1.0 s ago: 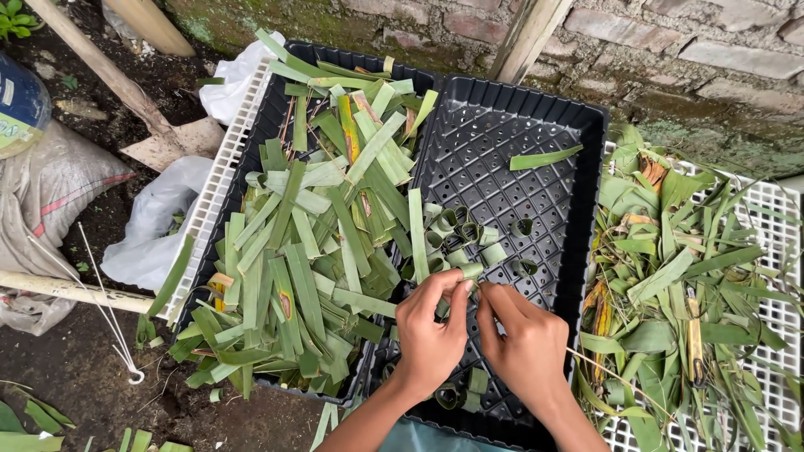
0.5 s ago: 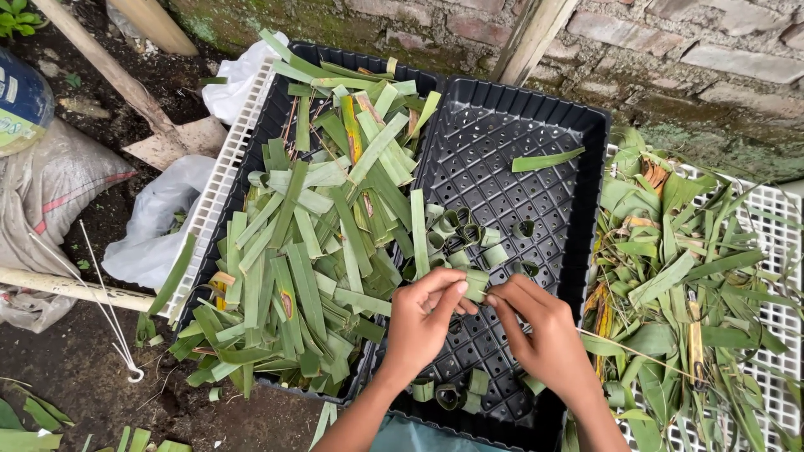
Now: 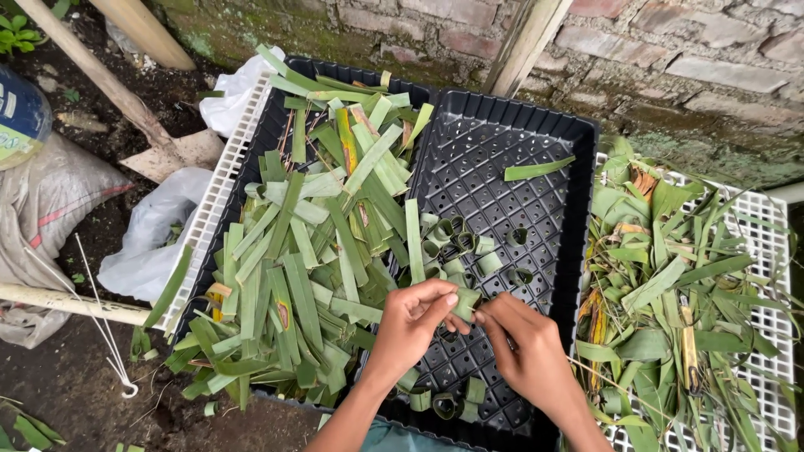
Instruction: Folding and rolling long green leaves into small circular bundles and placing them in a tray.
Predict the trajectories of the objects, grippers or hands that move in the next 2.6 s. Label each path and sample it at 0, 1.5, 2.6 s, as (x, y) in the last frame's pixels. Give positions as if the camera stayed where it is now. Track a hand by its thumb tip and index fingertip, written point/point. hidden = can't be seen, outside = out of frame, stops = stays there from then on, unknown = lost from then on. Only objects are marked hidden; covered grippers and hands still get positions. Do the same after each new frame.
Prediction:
rolled green leaf strip: (466, 304) (449, 282) (456, 287)
thin wooden skewer: (575, 363) (575, 357) (549, 314)
left hand: (458, 300)/(470, 299) (447, 296)/(454, 290) (451, 289)/(459, 285)
right hand: (482, 318)/(476, 326) (485, 306)/(484, 311) (468, 286)/(467, 293)

